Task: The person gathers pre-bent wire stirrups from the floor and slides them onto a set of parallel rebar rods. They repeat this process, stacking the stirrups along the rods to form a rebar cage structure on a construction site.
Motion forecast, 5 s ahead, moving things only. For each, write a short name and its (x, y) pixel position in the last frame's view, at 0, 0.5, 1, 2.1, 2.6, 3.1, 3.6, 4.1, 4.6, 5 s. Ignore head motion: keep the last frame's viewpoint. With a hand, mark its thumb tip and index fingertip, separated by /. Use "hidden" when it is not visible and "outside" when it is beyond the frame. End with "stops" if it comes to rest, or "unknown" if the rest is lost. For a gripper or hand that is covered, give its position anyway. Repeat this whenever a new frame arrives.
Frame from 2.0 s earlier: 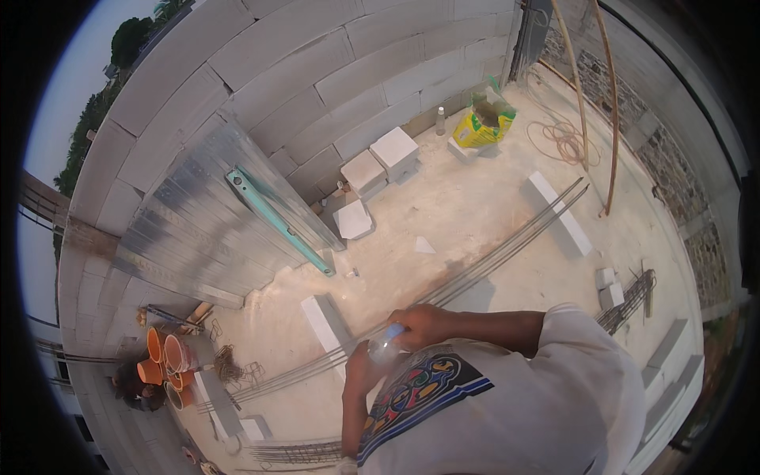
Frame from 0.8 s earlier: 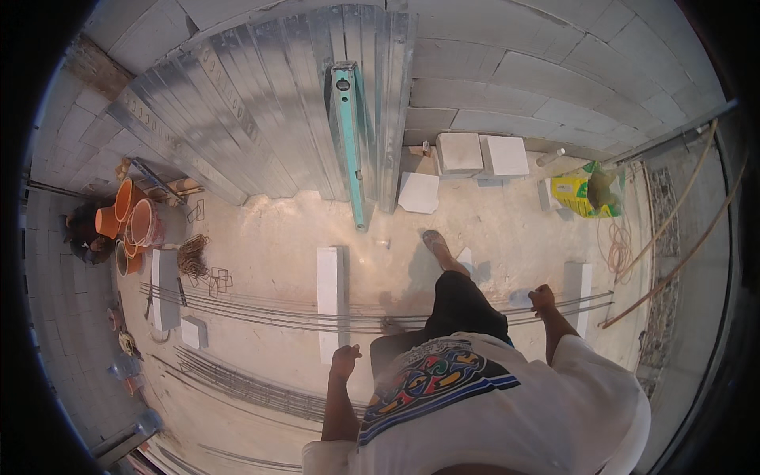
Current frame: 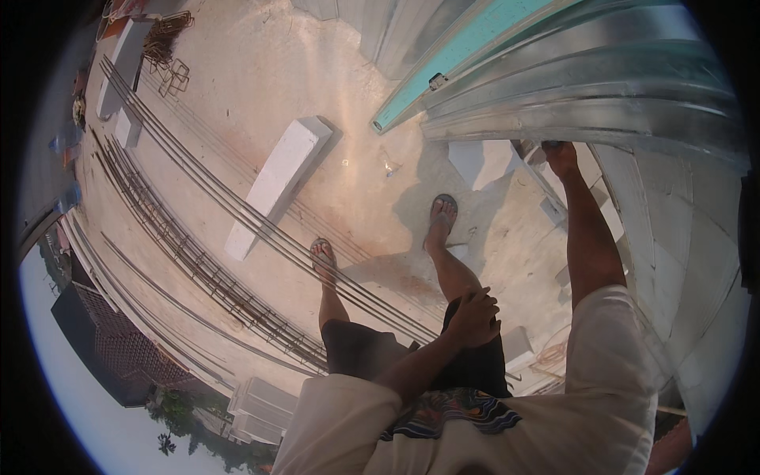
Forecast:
clear plastic water bottle: (528, 220) (522, 160) (514, 111) (514, 111) (514, 111) hidden hidden hidden hidden hidden
left hand: (497, 323)/(495, 312) (495, 316)/(496, 306) (456, 340)/(463, 332) (322, 378)/(316, 370) (289, 373)/(293, 370) (302, 406)/(303, 403) (268, 402)/(268, 399) (207, 385)/(204, 381) (134, 318)/(137, 315) (77, 253)/(81, 249)
right hand: (544, 142)/(551, 130) (523, 118)/(533, 104) (487, 256)/(497, 247) (449, 358)/(451, 355) (462, 333)/(464, 328) (251, 352)/(259, 338) (268, 313)/(276, 310) (147, 311)/(151, 302) (186, 272)/(192, 267) (146, 232)/(149, 220)

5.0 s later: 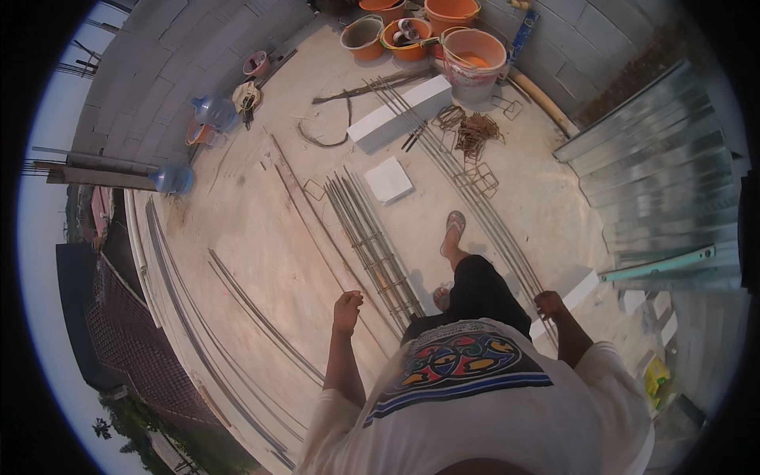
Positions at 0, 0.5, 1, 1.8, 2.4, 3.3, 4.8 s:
left hand: (358, 297)/(359, 295) (351, 273)/(350, 275) (356, 200)/(350, 203) (469, 175)/(470, 172) (463, 170)/(466, 166) (476, 157)/(475, 154) (474, 139)/(476, 143)
right hand: (532, 313)/(532, 304) (481, 216)/(484, 219) (468, 248)/(468, 259) (472, 166)/(486, 158) (472, 158)/(479, 157) (517, 171)/(515, 175) (490, 160)/(489, 156)

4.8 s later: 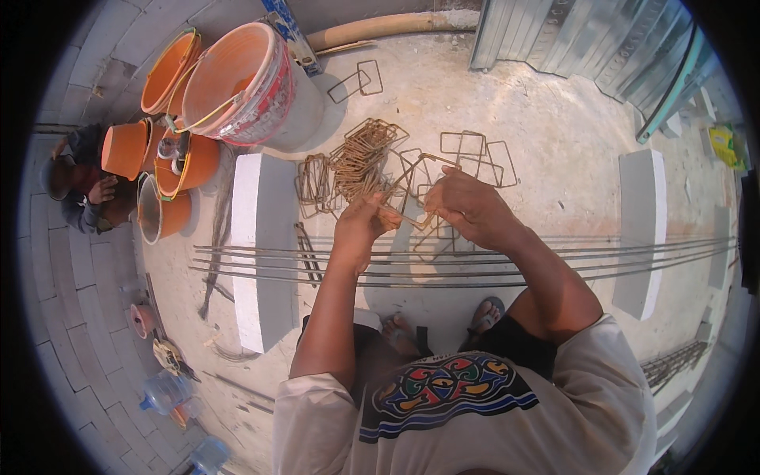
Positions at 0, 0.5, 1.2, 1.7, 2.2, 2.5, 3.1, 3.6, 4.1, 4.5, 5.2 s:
bundle of rusty wire stirrups: (416, 190) (399, 207) (428, 199) (372, 203) (365, 217) (362, 215) (355, 196) (346, 218) (343, 222) (361, 214) (348, 240)
rectangular wire stirrup: hidden hidden hidden (464, 234) (464, 234) (462, 229) (404, 169) hidden hidden hidden hidden
rectangular wire stirrup: hidden hidden hidden (449, 213) (449, 213) (449, 213) (449, 213) (449, 213) (447, 203) (391, 209) hidden
left hand: (370, 198)/(383, 194) (374, 201)/(390, 198) (423, 231)/(424, 217) (375, 204)/(380, 198) (367, 216)/(374, 206) (365, 213)/(371, 204) (354, 192)/(357, 183) (349, 213)/(350, 206) (349, 220)/(349, 209) (362, 211)/(368, 207) (349, 237)/(351, 225)
right hand: (442, 209)/(433, 205) (431, 215)/(426, 212) (429, 182)/(418, 192) (464, 195)/(466, 195) (456, 213)/(455, 213) (468, 209)/(464, 209) (410, 216)/(404, 216) (453, 200)/(454, 184) (454, 188)/(453, 189) (398, 176)/(390, 169) (452, 219)/(453, 219)

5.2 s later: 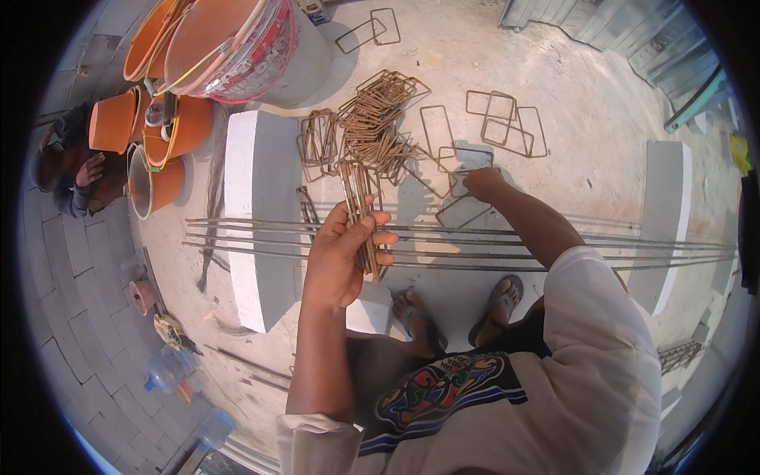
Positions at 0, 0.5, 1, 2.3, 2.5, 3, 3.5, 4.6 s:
bundle of rusty wire stirrups: (363, 220) (360, 192) (373, 204) (377, 212) (381, 198) (387, 191) (396, 201) (381, 200)
rectangular wire stirrup: (464, 208) (452, 178) (441, 232) hidden hidden hidden hidden hidden
rectangular wire stirrup: (465, 159) (465, 159) hidden (470, 158) (498, 145) (454, 154) hidden hidden
rectangular wire stirrup: hidden hidden hidden (482, 185) (482, 185) (482, 185) (482, 185) (489, 159)
left hand: (366, 216)/(367, 200) (363, 185)/(365, 171) (378, 189)/(386, 189) (388, 213)/(382, 188) (389, 198)/(384, 174) (387, 182)/(396, 177) (401, 200)/(404, 191) (387, 196)/(384, 178)
right hand: (474, 187)/(474, 187) (507, 163)/(504, 165) (497, 202)/(490, 196) (490, 174)/(489, 172) (509, 146)/(507, 144) (519, 140)/(510, 150) (497, 146)/(488, 138) (512, 156)/(514, 163)

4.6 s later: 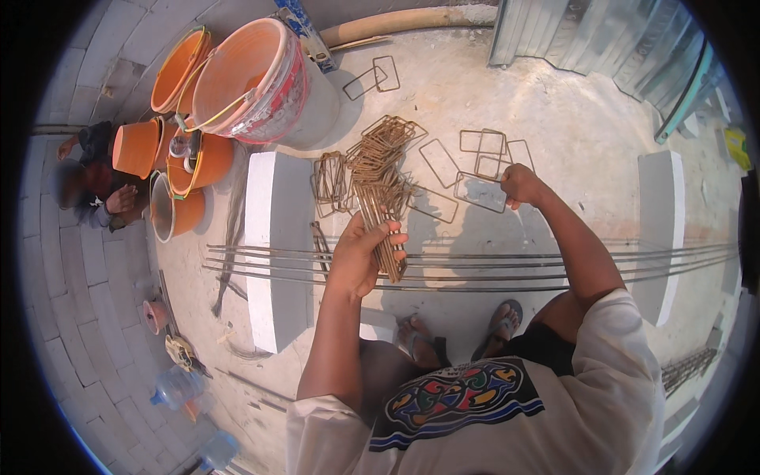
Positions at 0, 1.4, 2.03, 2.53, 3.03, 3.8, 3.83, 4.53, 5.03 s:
bundle of rusty wire stirrups: (380, 228) (361, 234) (373, 225) (371, 228) (376, 223) (392, 227) (393, 225) (389, 222) (363, 228)
rectangular wire stirrup: (432, 204) (448, 194) (416, 204) (391, 226) hidden hidden hidden hidden hidden
left hand: (384, 225)/(383, 210) (363, 224)/(365, 218) (373, 213)/(374, 203) (372, 215)/(374, 206) (383, 221)/(390, 206) (393, 222)/(401, 204) (393, 221)/(401, 204) (386, 212)/(395, 199) (366, 225)/(368, 213)
right hand: (501, 187)/(503, 194) (462, 199)/(462, 198) (465, 224)/(457, 223) (406, 275)/(406, 255) (407, 277)/(408, 261) (414, 261)/(417, 261) (414, 261)/(418, 262) (415, 281)/(411, 260) (461, 183)/(468, 177)

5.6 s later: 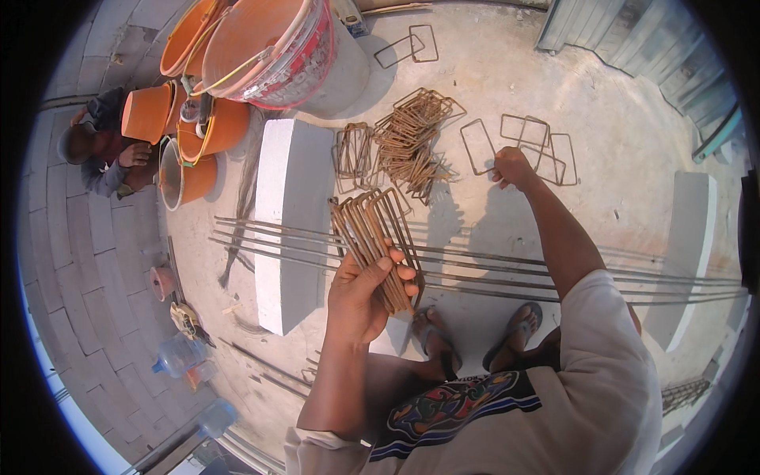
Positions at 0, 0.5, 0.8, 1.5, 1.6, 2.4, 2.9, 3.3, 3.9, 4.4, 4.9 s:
bundle of rusty wire stirrups: (378, 247) (369, 215) (376, 211) (389, 233) (390, 228) (409, 222) (431, 236) (399, 246) (394, 235) (424, 218) (422, 216)
rectangular wire stirrup: (479, 147) (431, 159) (418, 201) hidden hidden hidden hidden hidden hidden hidden hidden
rectangular wire stirrup: (541, 164) (541, 164) (541, 164) (541, 171) (535, 158) (494, 265) hidden hidden hidden hidden hidden
rectangular wire stirrup: (562, 159) (562, 159) (562, 159) (562, 159) (562, 159) (562, 159) (562, 159) (557, 161) (579, 147) (561, 216) (479, 210)
left hand: (384, 260)/(386, 242) (369, 213)/(367, 199) (382, 207)/(376, 190) (394, 249)/(387, 227) (396, 245)/(390, 225) (418, 224)/(419, 211) (438, 237)/(439, 222) (402, 257)/(402, 240) (407, 233)/(406, 216) (416, 212)/(419, 198) (426, 212)/(423, 190)
right hand: (494, 161)/(495, 161) (486, 164)/(484, 167) (431, 248)/(441, 239) (549, 187)/(549, 187) (547, 179)/(548, 179) (533, 225)/(518, 223) (479, 182)/(475, 149) (552, 187)/(557, 179) (596, 147)/(599, 145) (578, 216)/(565, 210) (523, 231)/(502, 232)

